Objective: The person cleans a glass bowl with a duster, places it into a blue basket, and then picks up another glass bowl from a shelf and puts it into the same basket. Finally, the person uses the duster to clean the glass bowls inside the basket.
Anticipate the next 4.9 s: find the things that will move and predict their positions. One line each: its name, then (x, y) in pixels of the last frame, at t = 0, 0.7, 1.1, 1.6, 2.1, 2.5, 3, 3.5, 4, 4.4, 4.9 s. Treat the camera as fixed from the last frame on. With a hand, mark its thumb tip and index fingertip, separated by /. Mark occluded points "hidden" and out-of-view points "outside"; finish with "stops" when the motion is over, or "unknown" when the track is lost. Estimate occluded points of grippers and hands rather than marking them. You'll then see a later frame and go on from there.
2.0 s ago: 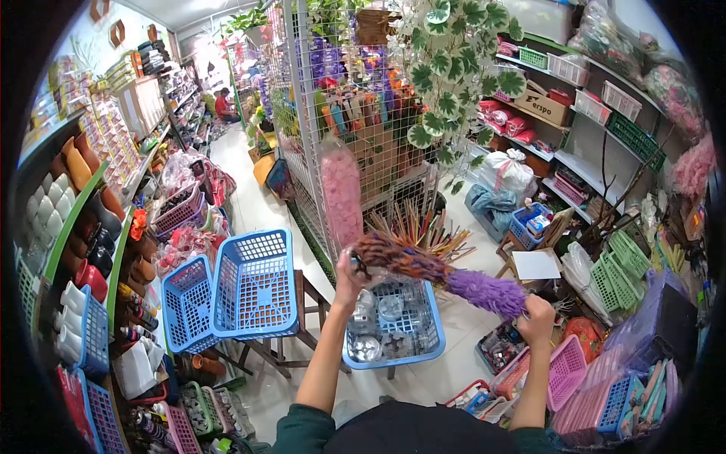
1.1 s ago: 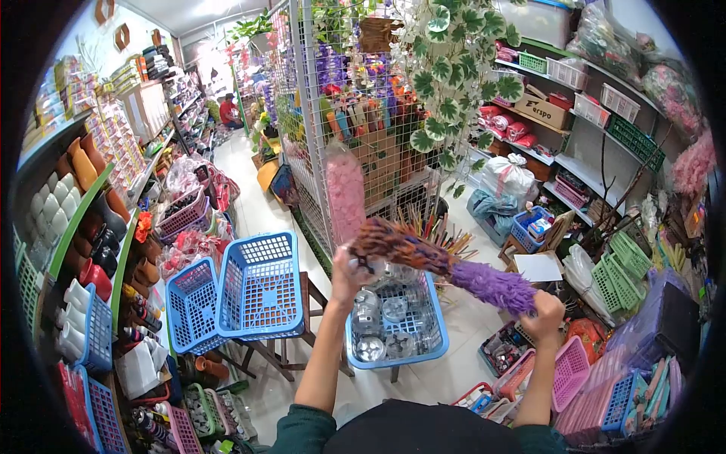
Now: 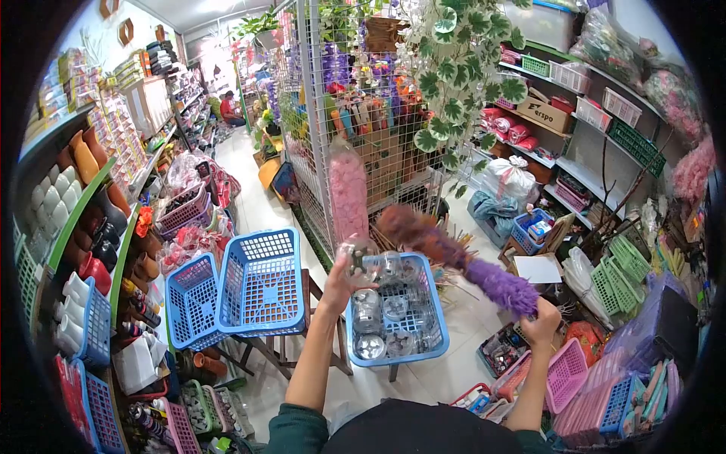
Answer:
purple and brown duster: (463, 262) (426, 284) (428, 288) (436, 272) (426, 268) (429, 267) (429, 290) (420, 279) (424, 272) (411, 284) (416, 288)
clear glass bowl: (360, 262) (366, 259) (368, 266) (369, 275) (388, 289) (377, 277) (345, 257) (366, 254) (371, 251) (378, 260) (387, 271)
left hand: (338, 250)/(358, 239) (370, 273)/(362, 247) (366, 275)/(356, 250) (346, 256)/(372, 254) (367, 265)/(394, 273) (353, 252)/(399, 269) (319, 244)/(354, 242) (345, 247)/(375, 228) (357, 246)/(391, 231) (351, 252)/(374, 236) (363, 262)/(370, 252)
right hand: (518, 311)/(528, 305) (489, 310)/(499, 301) (495, 312)/(501, 304) (491, 309)/(494, 304) (485, 304)/(490, 298) (479, 307)/(485, 300) (477, 320)/(482, 315) (465, 319)/(471, 315) (466, 315)/(474, 311) (462, 317)/(470, 314) (469, 315)/(476, 306)

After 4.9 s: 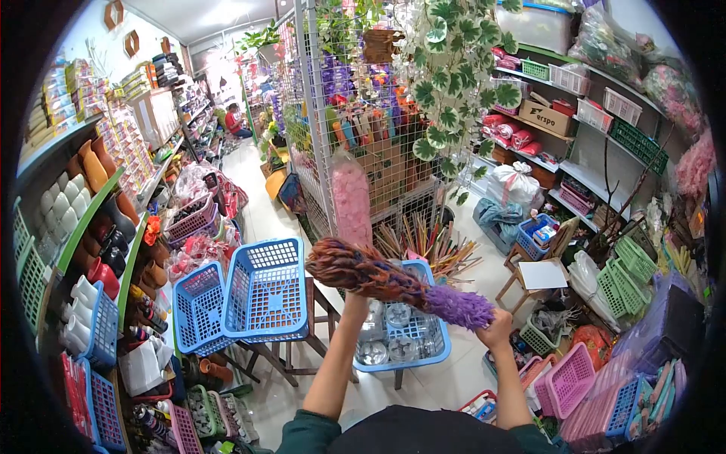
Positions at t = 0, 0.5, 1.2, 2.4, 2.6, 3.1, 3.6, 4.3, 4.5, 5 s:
purple and brown duster: (415, 294) (441, 262) (436, 297) (388, 294) (379, 298) stops
clear glass bowl: (383, 276) (391, 286) (380, 293) (372, 307) (367, 308) (325, 317) (148, 396) hidden hidden hidden
left hand: (361, 268)/(369, 258) (407, 304)/(375, 260) (399, 309)/(340, 260) (386, 330)/(341, 295) (381, 331)/(336, 299) (349, 335)/(289, 305) (193, 394)/(136, 389) unknown
right hand: (466, 320)/(474, 311) (483, 309)/(494, 308) (496, 321)/(510, 319) (396, 335)/(400, 336) (383, 343)/(385, 342) (346, 305)/(342, 293) (184, 415)/(163, 357) unknown

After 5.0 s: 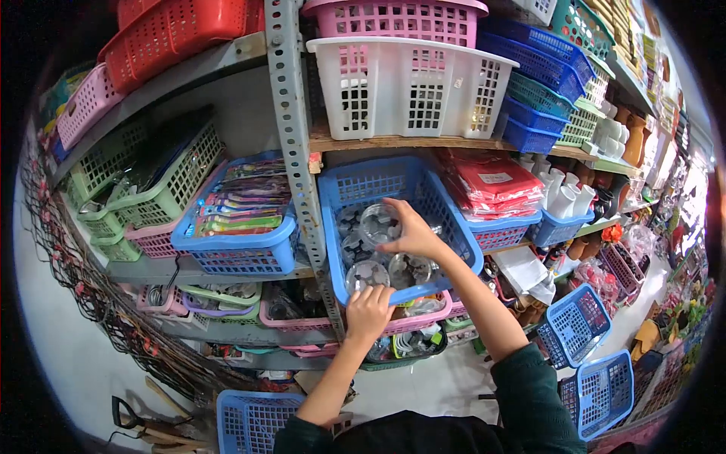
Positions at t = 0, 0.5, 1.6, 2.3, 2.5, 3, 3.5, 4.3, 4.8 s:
clear glass bowl: (381, 225) (358, 249) (363, 238) hidden hidden hidden hidden hidden hidden
blue plastic basket: (394, 233) (396, 236) (399, 230) (454, 257) (454, 257) hidden hidden hidden hidden
left hand: (392, 306)/(391, 293) (386, 320)/(389, 309) (411, 283)/(406, 258) (573, 402)/(587, 386) outside/(589, 445) outside outside outside unknown
right hand: (379, 248)/(386, 198) (360, 274)/(357, 227) (431, 273)/(436, 248) (571, 408)/(586, 396) outside outside outside unknown

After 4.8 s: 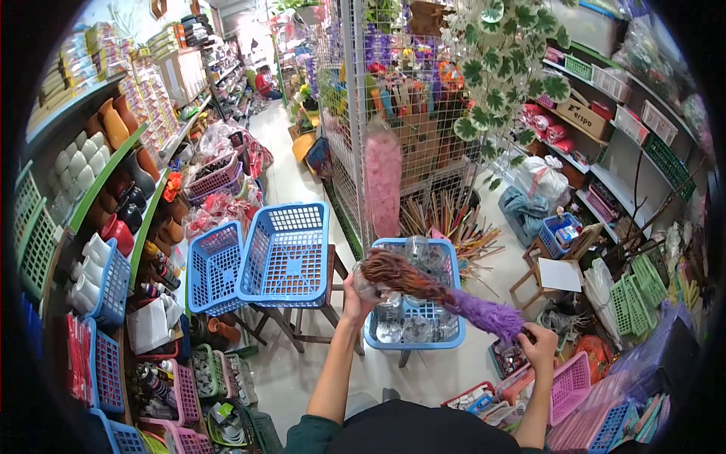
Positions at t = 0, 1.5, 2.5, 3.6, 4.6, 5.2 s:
purple and brown duster: (445, 297) (461, 297) (459, 283) (467, 273) (456, 268) (438, 285)
clear glass bowl: (374, 281) (357, 269) (388, 274) (390, 288) (399, 281) (371, 269)
left hand: (347, 269)/(376, 263) (326, 262)/(366, 246) (361, 262)/(382, 251) (374, 282)/(396, 266) (360, 259)/(407, 258) (414, 284)/(404, 244)
right hand: (520, 337)/(526, 327) (542, 344)/(548, 331) (533, 339)/(540, 330) (537, 331)/(544, 321) (516, 331)/(525, 322) (492, 342)/(500, 332)

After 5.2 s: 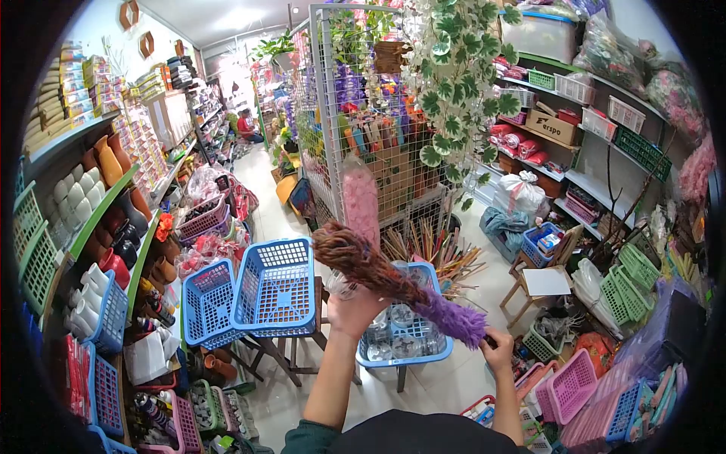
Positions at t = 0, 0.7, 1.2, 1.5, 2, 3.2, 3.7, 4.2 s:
purple and brown duster: (415, 297) (387, 312) (410, 302) (405, 303) (414, 281) (418, 294) (431, 282) (422, 300)
clear glass bowl: (348, 281) (366, 279) (344, 285) (361, 279) (377, 283) (360, 273) (373, 284) (364, 289)
left hand: (388, 293)/(375, 258) (337, 276)/(372, 260) (326, 279)/(354, 262) (344, 279)/(362, 264) (374, 291)/(364, 268) (378, 297)/(311, 261) (392, 297)/(323, 259) (385, 299)/(322, 270)
right hand: (474, 343)/(480, 333) (469, 343)/(476, 334) (481, 341)/(488, 332) (481, 338)/(488, 328) (486, 327)/(494, 317) (507, 324)/(512, 315) (515, 324)/(522, 314) (502, 338)/(506, 329)

